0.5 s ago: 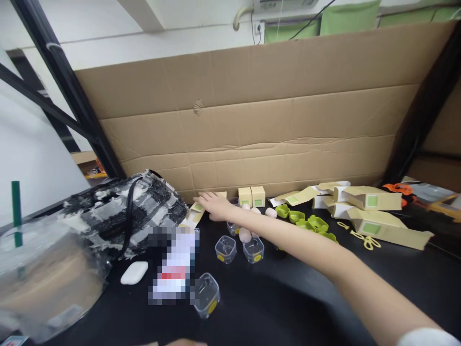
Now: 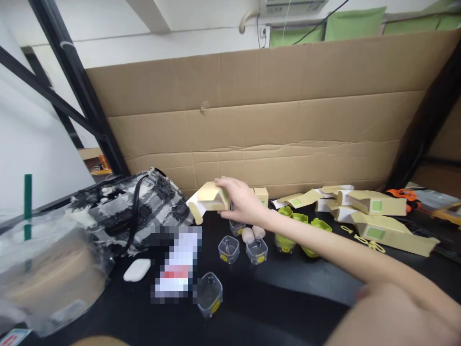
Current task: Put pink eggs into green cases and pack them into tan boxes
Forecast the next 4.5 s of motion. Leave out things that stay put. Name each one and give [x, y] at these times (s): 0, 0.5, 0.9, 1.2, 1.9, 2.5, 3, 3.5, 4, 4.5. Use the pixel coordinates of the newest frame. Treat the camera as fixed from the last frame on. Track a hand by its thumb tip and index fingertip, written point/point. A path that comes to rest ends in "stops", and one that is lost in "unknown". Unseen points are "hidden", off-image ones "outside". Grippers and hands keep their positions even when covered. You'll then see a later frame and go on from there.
green case lid with yellow loop: [285, 241] [285, 241] [285, 241] [285, 241] [285, 241] [285, 241] [285, 241] [285, 241] [284, 236] [291, 275]
clear plastic case base: hidden hidden hidden [291, 244] [291, 244] [291, 244] [291, 244] [291, 244] [284, 246] [274, 276]
tan box with green label: [212, 198] [290, 227] [275, 233] [276, 248] [278, 256] [280, 258] [278, 254] [278, 255] [297, 291] [301, 307]
right hand: [220, 212]/[213, 188] [289, 245]/[273, 236] [304, 292]/[291, 273] [286, 300]/[268, 298] [297, 320]/[275, 300] [290, 328]/[278, 302] [299, 290]/[288, 289] [301, 283]/[299, 280] [286, 240]/[282, 224] [295, 297]/[284, 250]

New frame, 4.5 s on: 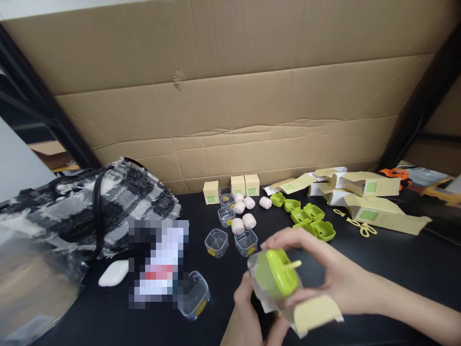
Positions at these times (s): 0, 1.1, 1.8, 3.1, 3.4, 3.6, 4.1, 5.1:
tan box with green label: [292, 306] [282, 284] [278, 285] [194, 197] stops
green case lid: [303, 229] [303, 229] [303, 229] [303, 229] [299, 233] [286, 271] [278, 268] [278, 259]
left hand: [280, 312]/[253, 277] [271, 304]/[266, 272] [267, 302]/[259, 266] unknown
right hand: [286, 300]/[274, 248] [313, 295]/[274, 254] [275, 282]/[267, 267] [280, 222]/[280, 219] [308, 243]/[292, 230] [298, 293]/[277, 263] [335, 203]/[338, 205] [292, 275]/[275, 270]

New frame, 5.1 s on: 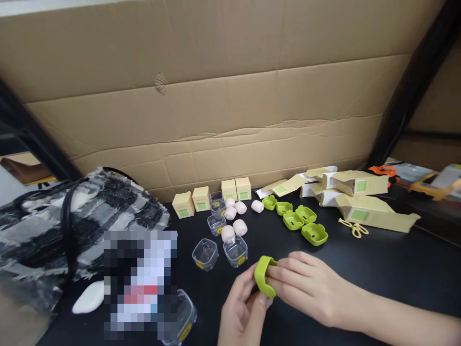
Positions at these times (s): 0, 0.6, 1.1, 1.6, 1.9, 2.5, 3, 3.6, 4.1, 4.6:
green case lid: [265, 276] [270, 277] [279, 285] [290, 306] [290, 299] [262, 308] [260, 299] [264, 307] [259, 307] [262, 323]
pink egg: [257, 207] [257, 207] [257, 207] [257, 207] [257, 207] [257, 207] [260, 207] [270, 291] [274, 306] [280, 324]
small yellow loop: hidden hidden hidden [270, 306] [268, 296] hidden hidden hidden hidden hidden
right hand: [282, 291]/[265, 285] [296, 292]/[271, 281] [279, 280]/[282, 292] [293, 333]/[272, 279] [296, 312]/[282, 273] [267, 231]/[261, 219] [257, 217]/[253, 203] [274, 308]/[256, 288] [266, 316]/[246, 292] [270, 322]/[250, 307]

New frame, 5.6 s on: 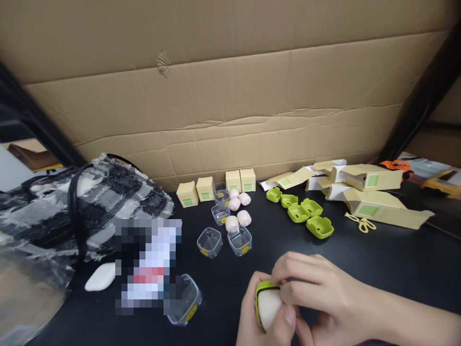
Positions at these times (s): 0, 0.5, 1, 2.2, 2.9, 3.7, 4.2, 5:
green case lid: [265, 296] [266, 295] [295, 253] [273, 276] [268, 246] [266, 224] stops
pink egg: [270, 307] [269, 305] [288, 242] hidden hidden hidden hidden hidden
clear plastic case base: [240, 241] [240, 241] [240, 241] [267, 287] [266, 258] [266, 235] stops
tan box with green label: [290, 179] [290, 179] [290, 179] [290, 179] [290, 179] [291, 179] [265, 245] [245, 259]
small yellow loop: hidden hidden hidden [276, 265] [269, 240] hidden hidden [265, 219]
left hand: [292, 303]/[282, 297] [288, 302]/[284, 293] [268, 273]/[254, 246] [276, 296]/[255, 259] [270, 297]/[250, 252] [252, 279]/[233, 250] [249, 270]/[247, 241] [245, 273]/[239, 250]
right hand: [293, 309]/[290, 314] [295, 315]/[283, 307] [290, 265]/[280, 233] [283, 290]/[257, 262] [271, 264]/[259, 238] [295, 190]/[282, 184] [289, 307]/[268, 264] outside/[262, 331]

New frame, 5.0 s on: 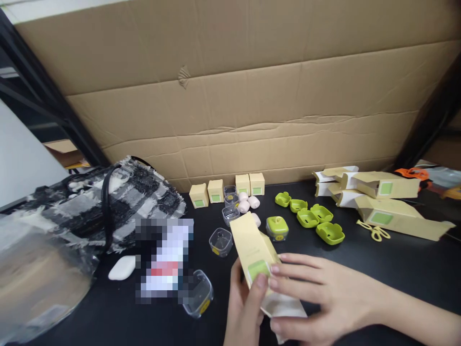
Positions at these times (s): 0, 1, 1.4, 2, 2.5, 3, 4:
green case lid: [277, 225] [277, 225] [277, 225] [283, 257] [285, 268] hidden hidden
clear plastic case base: [278, 235] [278, 235] [278, 235] [274, 272] hidden hidden hidden
tan box with green label: [257, 258] [264, 261] [285, 280] [290, 292] [286, 279] [281, 270] [286, 279]
small yellow loop: [276, 220] [276, 220] [276, 220] [285, 250] hidden hidden hidden
left hand: [258, 269]/[250, 249] [266, 279]/[245, 247] [289, 303]/[251, 254] [268, 289]/[246, 254] [268, 291]/[267, 255] [270, 293]/[258, 251] [273, 297]/[265, 256]
right hand: [301, 342]/[275, 324] [298, 306]/[279, 301] [291, 236]/[283, 212] [291, 286]/[278, 246] [300, 265]/[277, 248] [278, 252]/[268, 256] [278, 250]/[270, 259]

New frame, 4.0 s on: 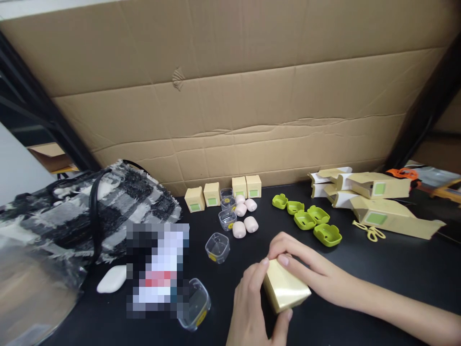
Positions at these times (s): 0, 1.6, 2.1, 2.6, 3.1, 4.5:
tan box with green label: [286, 285] [272, 183] stops
green case lid: [328, 235] [323, 236] [299, 250] [254, 277] [277, 268] [282, 277]
right hand: [277, 255]/[269, 264] [327, 246]/[332, 248] [325, 228]/[325, 229] [333, 216]/[340, 215] [295, 274]/[293, 275] [294, 290]/[280, 283]

